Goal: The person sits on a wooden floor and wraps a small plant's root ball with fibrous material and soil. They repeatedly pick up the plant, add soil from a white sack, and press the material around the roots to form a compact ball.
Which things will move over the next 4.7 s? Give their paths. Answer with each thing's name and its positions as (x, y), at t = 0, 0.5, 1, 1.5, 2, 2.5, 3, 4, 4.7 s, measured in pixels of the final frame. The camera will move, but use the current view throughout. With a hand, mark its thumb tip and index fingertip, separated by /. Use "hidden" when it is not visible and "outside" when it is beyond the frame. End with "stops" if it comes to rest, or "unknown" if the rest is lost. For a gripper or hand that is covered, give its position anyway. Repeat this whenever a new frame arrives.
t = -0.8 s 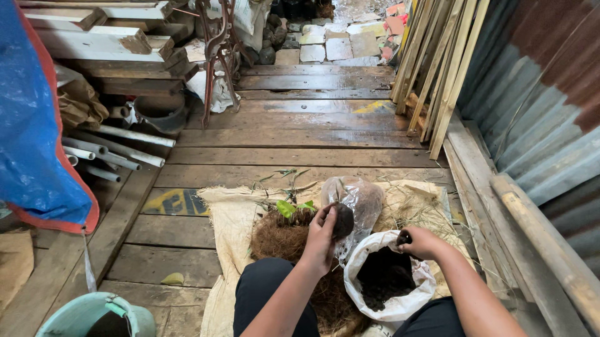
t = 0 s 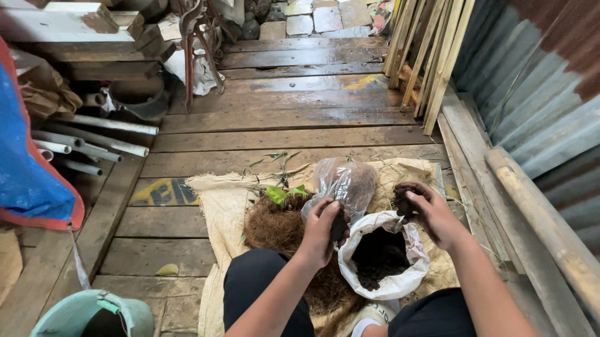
dark soil root ball with small plant: (337, 226) (362, 215) (393, 217) (385, 224) (390, 236) (395, 239) (386, 235) (398, 240) (393, 237)
left hand: (336, 202)/(339, 208) (360, 194)/(371, 189) (397, 206)/(398, 199) (373, 213)/(388, 216) (376, 211)/(385, 223) (382, 224)/(401, 228) (370, 211)/(389, 216) (391, 216)/(394, 226) (387, 216)/(393, 217)
right hand: (408, 194)/(399, 188) (412, 205)/(402, 194) (404, 215)/(403, 206) (393, 233)/(398, 204) (415, 234)/(413, 214) (421, 227)/(405, 214) (404, 232)/(389, 222) (417, 230)/(403, 227) (410, 230)/(397, 221)

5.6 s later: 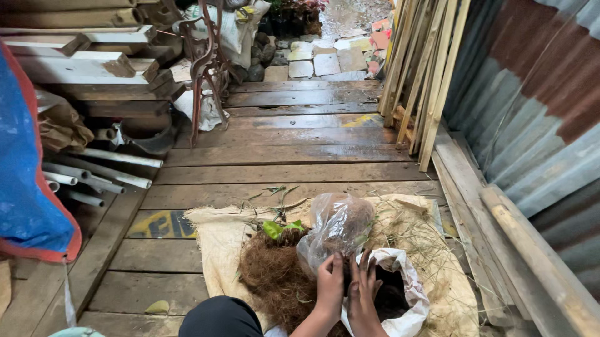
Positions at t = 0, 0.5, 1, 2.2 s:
dark soil root ball with small plant: (347, 277) (327, 283) (332, 286) (336, 287)
left hand: (337, 252)/(351, 261) (314, 262)/(328, 271) (312, 270)/(331, 263) (321, 275)/(339, 278)
right hand: (353, 279)/(354, 255) (337, 289)/(334, 260) (341, 282)/(338, 273) (350, 287)/(350, 262)

